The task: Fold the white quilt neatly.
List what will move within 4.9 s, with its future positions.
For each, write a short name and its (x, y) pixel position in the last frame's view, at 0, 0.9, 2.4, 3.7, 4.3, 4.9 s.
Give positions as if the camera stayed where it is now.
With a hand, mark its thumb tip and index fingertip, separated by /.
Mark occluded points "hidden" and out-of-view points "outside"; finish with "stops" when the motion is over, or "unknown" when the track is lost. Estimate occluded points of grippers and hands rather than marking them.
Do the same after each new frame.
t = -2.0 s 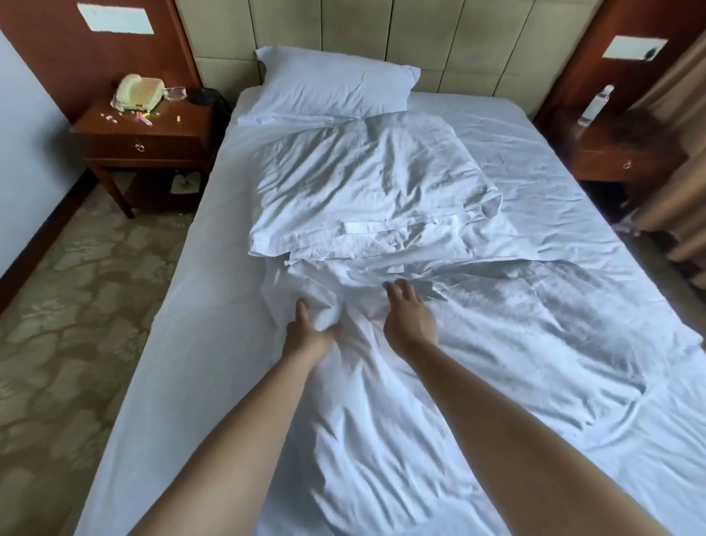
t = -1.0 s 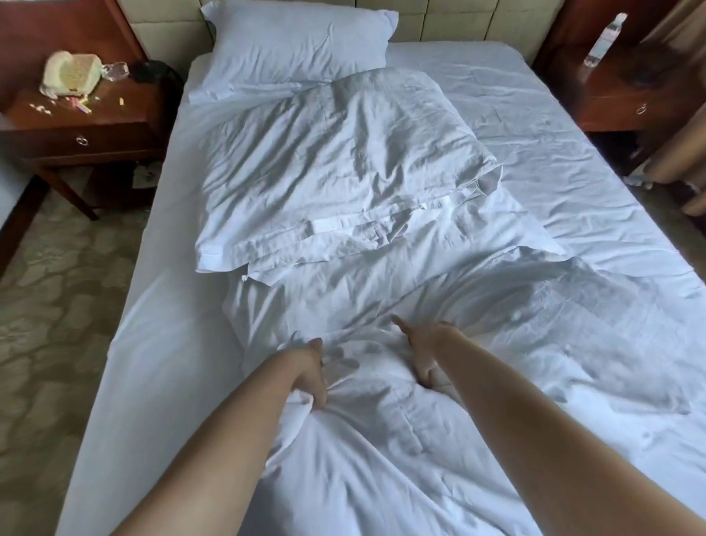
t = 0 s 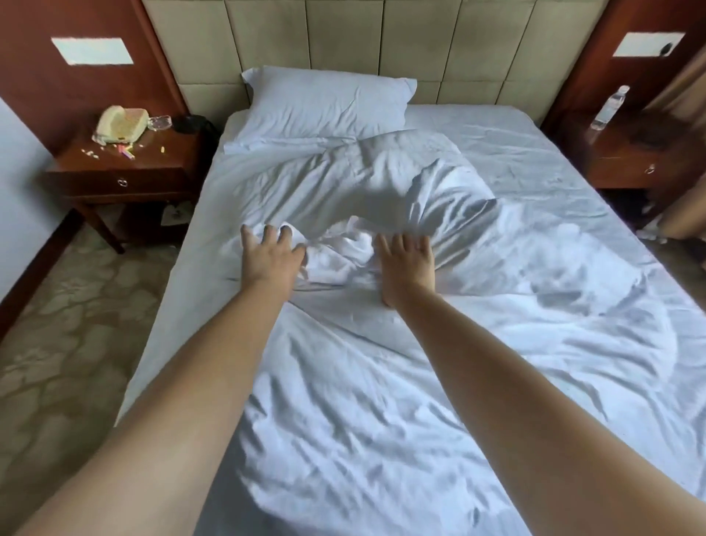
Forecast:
white quilt: (397, 287) (401, 298) (412, 314) (418, 312) (410, 315) (426, 311)
left hand: (288, 264)/(297, 250) (389, 387)/(387, 351) (697, 484)/(658, 427) (653, 404)/(628, 366) (628, 422)/(612, 363) (639, 482)/(616, 428)
right hand: (386, 270)/(383, 236) (426, 369)/(429, 327) outside/(687, 382) outside outside outside/(678, 417)

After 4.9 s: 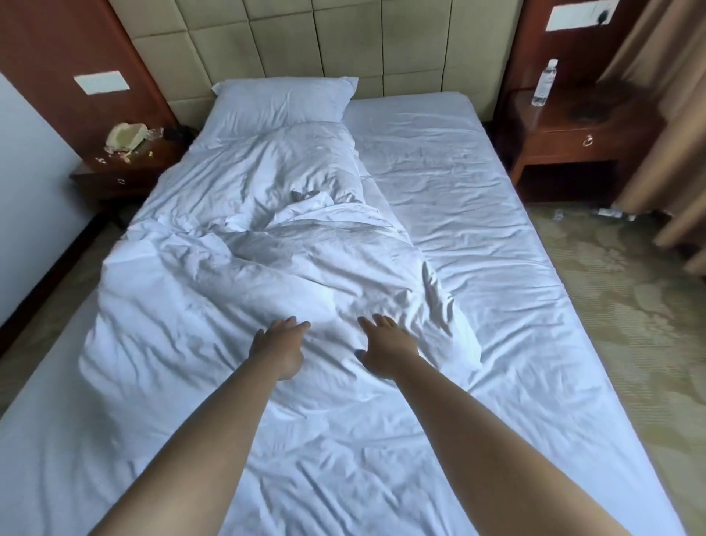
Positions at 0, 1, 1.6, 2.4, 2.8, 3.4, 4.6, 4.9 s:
white quilt: (276, 260) (285, 260) (285, 260) (285, 260) (285, 260) (271, 252) (261, 255) (261, 252)
left hand: (292, 343)/(307, 315) outside outside outside outside/(8, 337) (111, 344)/(141, 333) (104, 338)/(105, 333) (116, 322)/(129, 322)
right hand: (357, 347)/(361, 311) outside/(47, 449) (9, 399)/(44, 365) outside (29, 377)/(61, 363) (125, 364)/(130, 358) (117, 395)/(111, 402) (100, 391)/(119, 388)

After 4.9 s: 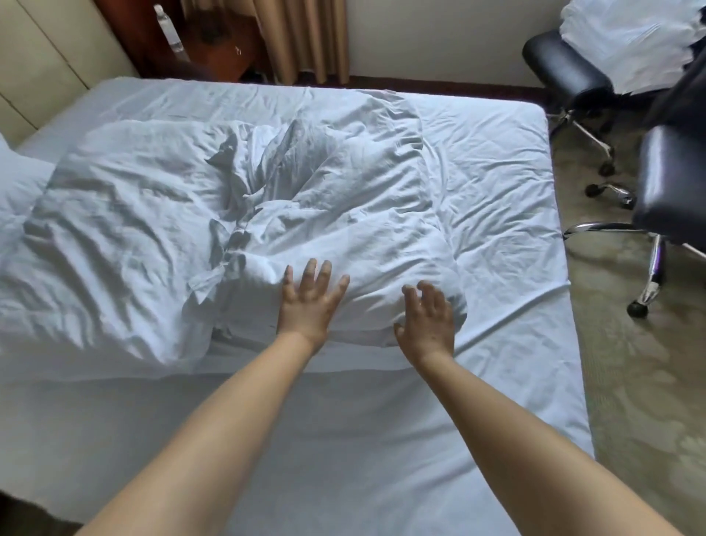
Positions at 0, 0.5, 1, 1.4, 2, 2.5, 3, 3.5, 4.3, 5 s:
white quilt: (248, 232) (261, 233) (250, 256) (241, 265) (251, 261) (247, 257) (251, 276) (255, 269) (273, 234) (268, 263)
left hand: (321, 323)/(343, 272) (351, 315)/(375, 279) (344, 354)/(366, 320) (298, 395)/(320, 335) (248, 390)/(289, 334) (261, 418)/(279, 384) (242, 455)/(289, 418) (227, 335)/(263, 315) (279, 217)/(269, 228) (253, 216)/(227, 210)
right hand: (402, 331)/(407, 296) (449, 309)/(452, 281) (478, 377)/(468, 334) (389, 411)/(391, 345) (349, 405)/(328, 347) (359, 406)/(350, 402) (380, 472)/(367, 430) (286, 340)/(290, 309) (281, 268)/(311, 243) (253, 240)/(260, 223)

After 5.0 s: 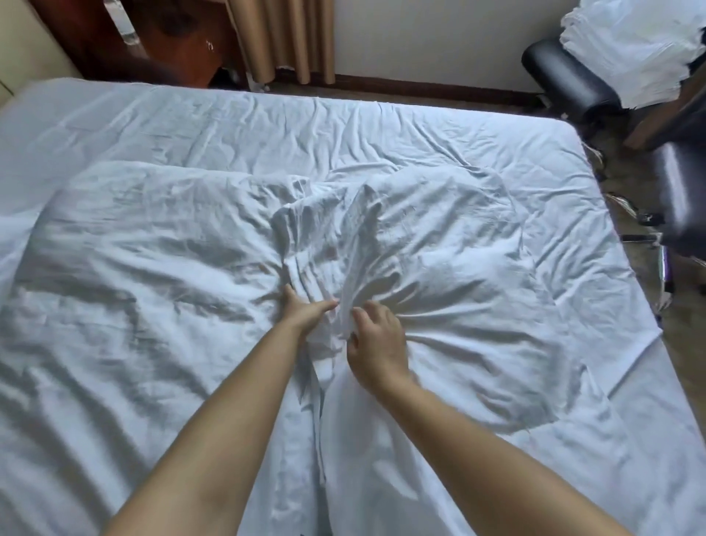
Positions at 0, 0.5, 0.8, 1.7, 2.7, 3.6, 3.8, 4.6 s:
white quilt: (314, 326) (334, 323) (317, 315) (328, 268) (330, 396) (341, 482) (343, 497) (341, 529)
left hand: (339, 300)/(289, 286) (353, 295)/(349, 276) (345, 251)/(324, 226) (359, 189)/(360, 135) (319, 459)/(303, 445) outside/(306, 493) outside outside
right hand: (353, 339)/(355, 312) (381, 351)/(393, 311) (328, 333)/(358, 281) (356, 241)/(378, 216) (355, 522)/(364, 447) outside/(384, 520) outside outside/(379, 519)

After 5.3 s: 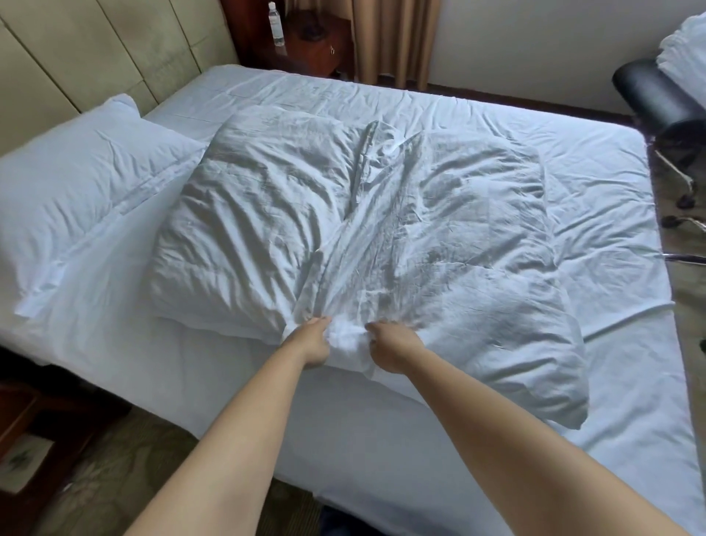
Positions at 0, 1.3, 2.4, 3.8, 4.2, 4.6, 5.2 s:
white quilt: (364, 249) (360, 227) (379, 238) (305, 213) (307, 214) (321, 195) (378, 230)
left hand: (320, 341)/(328, 312) (348, 272)/(358, 250) (272, 278)/(278, 262) (206, 239)/(172, 239) (202, 224)/(189, 227) (228, 155)/(219, 155) (362, 215)/(362, 200)
right hand: (376, 341)/(367, 331) (378, 267)/(380, 250) (322, 267)/(325, 243) (227, 247)/(251, 228) (231, 239)/(255, 224) (266, 195)/(276, 198) (376, 151)/(376, 186)

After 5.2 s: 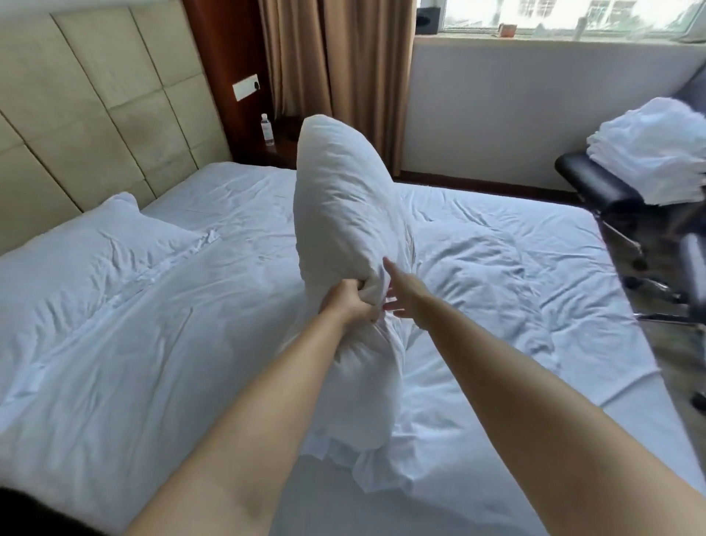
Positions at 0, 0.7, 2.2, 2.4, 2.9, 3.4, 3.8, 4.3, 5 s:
white quilt: (386, 326) (527, 333) (652, 382) (584, 345) (604, 365) (588, 374) (546, 368) (534, 361) (517, 356)
left hand: (374, 317)/(371, 300) (571, 306)/(573, 307) outside (685, 451)/(688, 439) (657, 464)/(655, 439) (549, 472)/(548, 440) outside/(460, 514) (491, 490)/(463, 466) (414, 451)/(402, 438)
right hand: (382, 259)/(381, 285) (554, 238)/(553, 251) outside/(693, 324) (702, 433)/(687, 432) (676, 415)/(653, 393) (636, 475)/(606, 456) outside/(521, 504) (502, 470)/(490, 435) (496, 468)/(494, 446)

